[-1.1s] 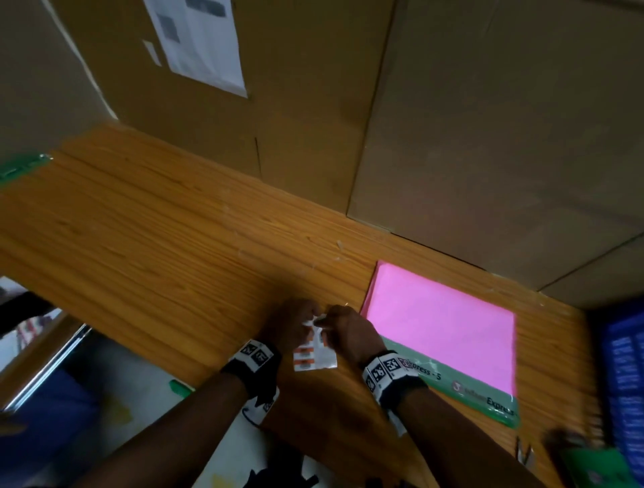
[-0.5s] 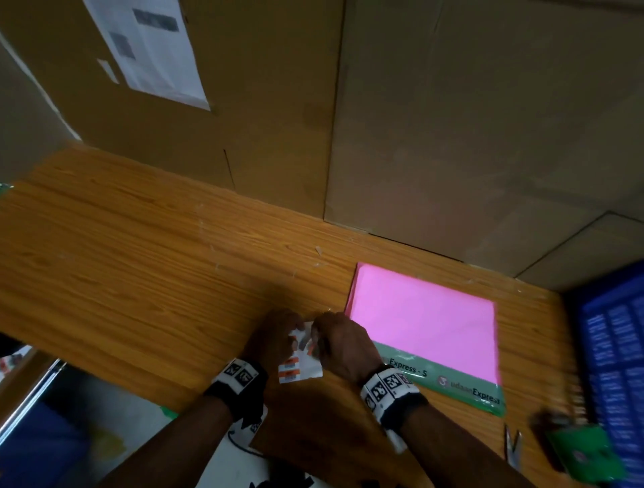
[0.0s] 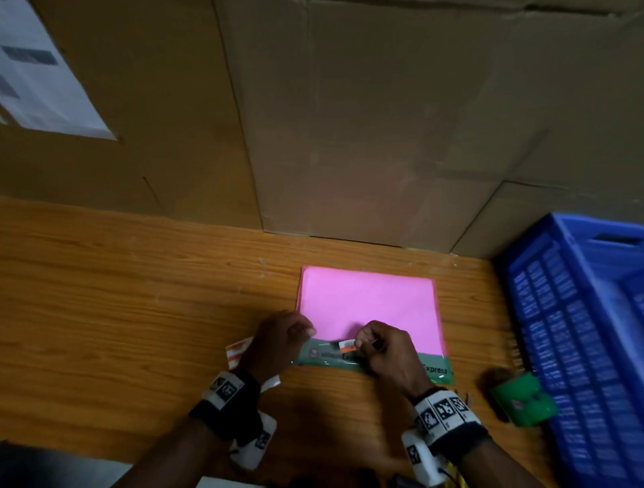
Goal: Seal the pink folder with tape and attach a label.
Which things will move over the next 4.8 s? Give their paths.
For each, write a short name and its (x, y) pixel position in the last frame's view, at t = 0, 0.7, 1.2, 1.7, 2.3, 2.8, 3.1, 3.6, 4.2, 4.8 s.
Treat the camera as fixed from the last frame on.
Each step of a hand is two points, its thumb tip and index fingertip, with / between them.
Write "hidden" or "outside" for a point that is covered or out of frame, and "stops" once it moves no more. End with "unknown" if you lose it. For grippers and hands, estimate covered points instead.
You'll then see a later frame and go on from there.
pink folder with green tape: (370, 318) (370, 318) (370, 318) (370, 318) (370, 318) (370, 318) (370, 318) (371, 324) (363, 329) (365, 340)
small orange and white label: (348, 346) (371, 317) (382, 303) (379, 305) (380, 306) (389, 316) stops
left hand: (314, 331)/(311, 332) (366, 312)/(365, 302) (362, 311)/(351, 293) (366, 316)/(352, 295) (362, 310)/(351, 296) (350, 321)/(343, 313) (312, 337)/(305, 341) (358, 354)/(352, 359) (325, 328)/(318, 324) (318, 330)/(319, 327)
right hand: (361, 344)/(362, 348) (376, 312)/(387, 296) (381, 309)/(394, 301) (375, 310)/(396, 300) (379, 310)/(395, 301) (392, 306)/(402, 305) (417, 315)/(431, 304) (392, 290)/(391, 276) (390, 324)/(402, 316) (398, 332)/(403, 332)

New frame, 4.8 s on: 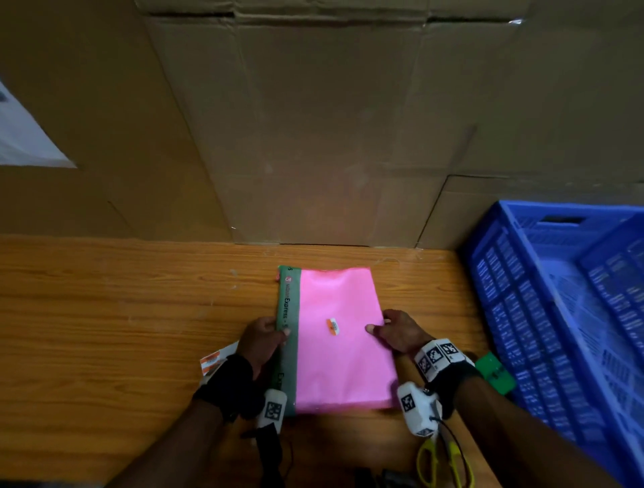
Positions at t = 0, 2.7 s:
pink folder with green tape: (334, 339) (558, 331)
left hand: (287, 334)/(288, 331) (610, 298)/(576, 307)
right hand: (366, 328)/(371, 327) (608, 317)/(601, 321)

